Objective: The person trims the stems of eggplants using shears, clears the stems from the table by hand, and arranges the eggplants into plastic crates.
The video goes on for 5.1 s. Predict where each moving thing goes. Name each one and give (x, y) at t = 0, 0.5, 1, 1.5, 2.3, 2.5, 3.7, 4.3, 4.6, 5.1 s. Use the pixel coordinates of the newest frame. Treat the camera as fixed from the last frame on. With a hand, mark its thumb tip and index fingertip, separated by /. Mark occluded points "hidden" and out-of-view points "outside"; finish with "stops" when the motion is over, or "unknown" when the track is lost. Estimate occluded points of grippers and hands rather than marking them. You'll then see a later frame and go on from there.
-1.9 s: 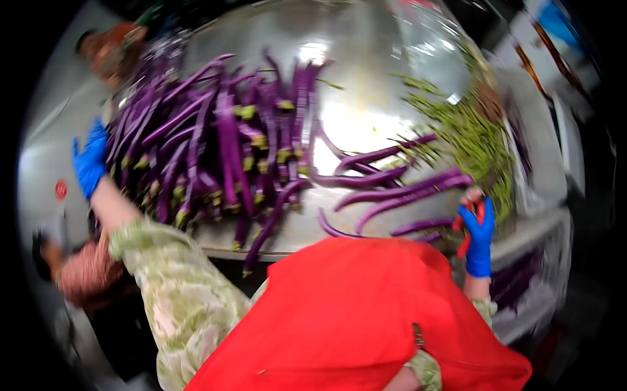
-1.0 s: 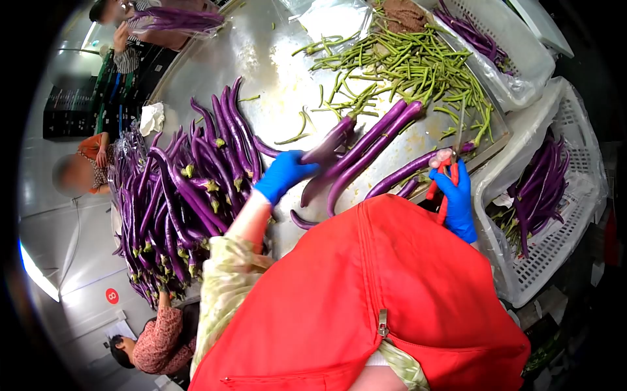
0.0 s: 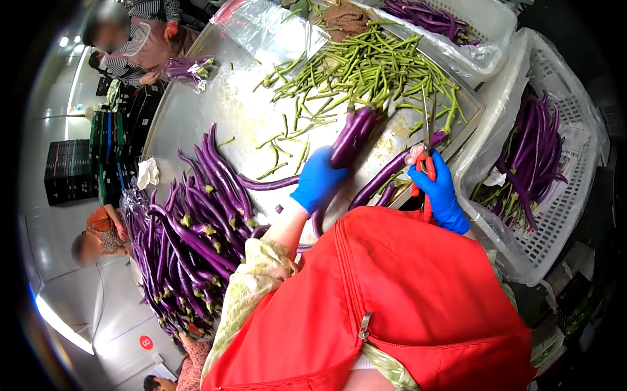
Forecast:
red-handled shears: (427, 156) (364, 166) (367, 169) (383, 175) (396, 164) (375, 176) (341, 170) (390, 164) (428, 176) (440, 176)
small bunch of purple eggplants: (345, 152) (279, 191) (303, 199) (298, 207) (274, 197) (264, 197) (137, 293) hidden hidden hidden
small bunch of purple eggplants: (347, 169) (347, 169) (347, 169) (347, 169) (347, 169) (347, 169) (347, 169) (347, 169) (306, 174) (357, 135)
left hand: (344, 171)/(339, 156) (293, 219)/(290, 189) (304, 221)/(297, 195) (296, 227)/(292, 209) (282, 224)/(273, 202) (279, 220)/(269, 203) (123, 302)/(120, 292) (121, 258)/(117, 248) (291, 181)/(294, 170) (365, 141)/(354, 135)
right hand: (411, 172)/(413, 155) (369, 193)/(361, 171) (369, 192)/(359, 177) (390, 197)/(381, 177) (391, 187)/(388, 176) (382, 202)/(375, 188) (342, 191)/(338, 177) (381, 185)/(378, 164) (413, 192)/(415, 176) (424, 193)/(427, 179)

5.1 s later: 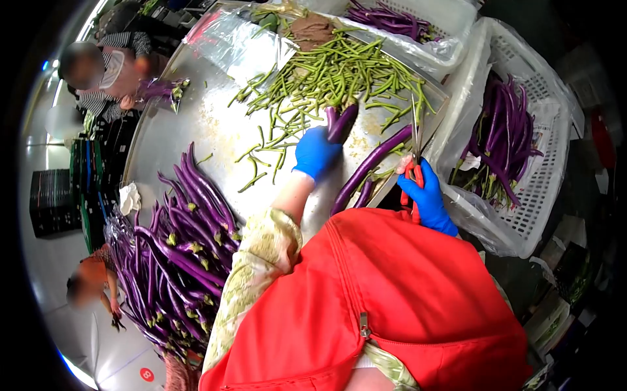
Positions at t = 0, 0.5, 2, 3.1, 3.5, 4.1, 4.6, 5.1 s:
red-handled shears: (415, 162) (439, 168) (360, 187) (353, 193) (376, 176) (358, 166) (303, 212) (339, 205)
small bunch of purple eggplants: (331, 139) (385, 143) (286, 198) (282, 210) (275, 184) (204, 159) (126, 331) hidden
left hand: (339, 141)/(329, 137) (390, 150)/(383, 141) (277, 220)/(284, 200) (277, 240)/(286, 206) (270, 203)/(269, 182) (193, 192)/(169, 181) (112, 331)/(108, 321) (114, 324)/(109, 316)
right hand: (402, 180)/(403, 168) (419, 182)/(423, 160) (369, 205)/(358, 191) (361, 212)/(350, 198) (374, 206)/(365, 192) (352, 195)/(351, 176) (311, 234)/(301, 216) (341, 228)/(331, 209)

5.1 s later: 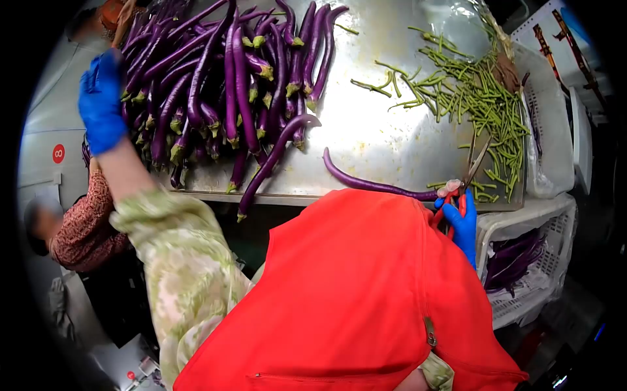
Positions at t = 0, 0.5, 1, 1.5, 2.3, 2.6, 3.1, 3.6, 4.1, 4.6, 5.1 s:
red-handled shears: (461, 191) (474, 232) (462, 211) (468, 210) (454, 162) (449, 163) (439, 163) (432, 163) (432, 181) (453, 208) (414, 152)
long purple eggplant: (377, 187) (396, 186) (413, 169) (387, 173) (269, 165) (269, 165) (275, 159) hidden hidden hidden hidden
left hand: (91, 55)/(97, 41) (382, 184)/(399, 176) (390, 173)/(411, 157) (379, 180)/(399, 159) (273, 171)/(305, 164) (295, 171)/(311, 175) (258, 191)/(247, 156) (162, 63)/(143, 40) (379, 109)/(384, 57) (502, 142)/(503, 113) (450, 74)/(448, 53)
right hand: (444, 205)/(450, 186) (460, 239)/(470, 225) (457, 226)/(460, 218) (463, 209)/(465, 202) (439, 184)/(439, 165) (435, 184)/(434, 167) (424, 183)/(424, 166) (420, 175)/(422, 163) (433, 192)/(436, 180) (454, 210)/(459, 202) (435, 137)/(447, 125)

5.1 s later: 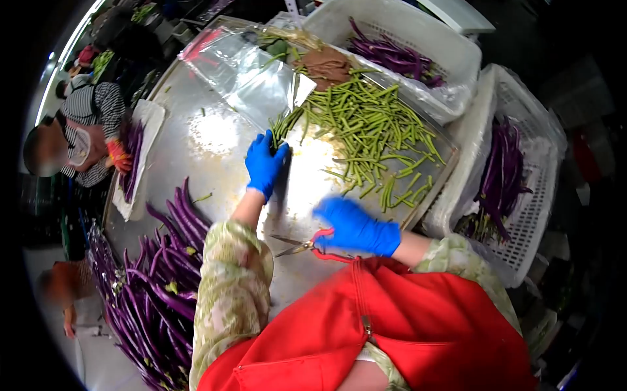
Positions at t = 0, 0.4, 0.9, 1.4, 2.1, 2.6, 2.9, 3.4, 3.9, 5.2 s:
handful of green stems: (364, 122) (378, 114) (371, 102) (406, 105) hidden (590, 119) hidden hidden hidden hidden
handful of green stems: hidden hidden (371, 185) (371, 185) (371, 185) (371, 185) (371, 185) (371, 185) (360, 169) (333, 109)
left hand: (286, 147)/(268, 130) (352, 133)/(321, 110) (367, 112)/(347, 96) (345, 98)/(338, 87) unknown
right hand: (319, 240)/(318, 218) (399, 125)/(416, 117) (369, 112)/(379, 100) (389, 94)/(373, 89) unknown

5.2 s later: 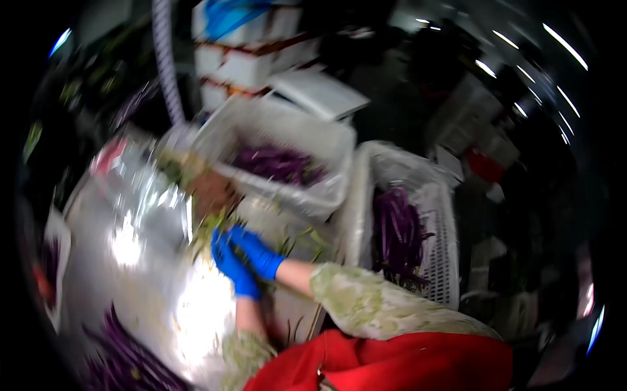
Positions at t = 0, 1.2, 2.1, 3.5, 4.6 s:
red-handled shears: (249, 350) (249, 350) (249, 350) (245, 345) (278, 239)
handful of green stems: (223, 233) (484, 136) hidden hidden hidden
left hand: (224, 236)/(220, 228) (489, 137)/(487, 129) (258, 320)/(239, 309) (250, 313)/(219, 285) (392, 249)/(395, 232)
right hand: (234, 228)/(228, 229) (492, 142)/(487, 135) (434, 173)/(427, 165) (226, 238)/(217, 227) (413, 268)/(413, 261)

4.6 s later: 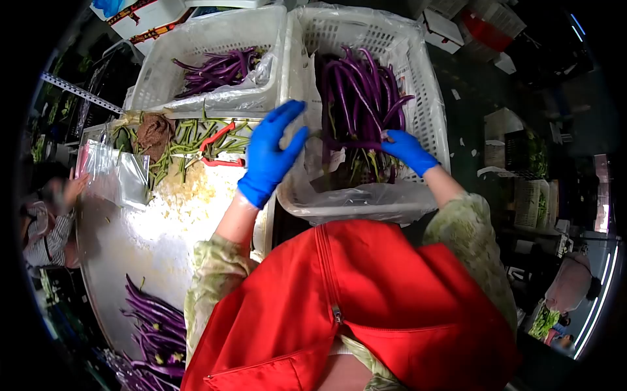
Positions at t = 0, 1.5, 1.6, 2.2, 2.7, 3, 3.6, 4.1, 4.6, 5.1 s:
large bundle of purple eggplants: (361, 108) (357, 97) (352, 97) (351, 97) (354, 97) (356, 102) (361, 99) (363, 101) (370, 95) (390, 80)
left hand: (298, 130)/(296, 107) (344, 93)/(320, 87) (337, 96)/(309, 92) (335, 86)/(319, 93) (338, 82)/(331, 94) (340, 87)/(337, 99) (356, 91)/(347, 94) (338, 81)/(347, 92) (370, 93)/(350, 86) (402, 104)/(359, 72)
right hand: (382, 144)/(381, 135) (373, 96)/(385, 96) (365, 91)/(384, 90) (368, 87)/(376, 96) (375, 86)/(366, 93) (378, 90)/(372, 97) (383, 88)/(371, 93) (383, 90)/(372, 95) (388, 91)/(377, 95) (412, 88)/(398, 90)

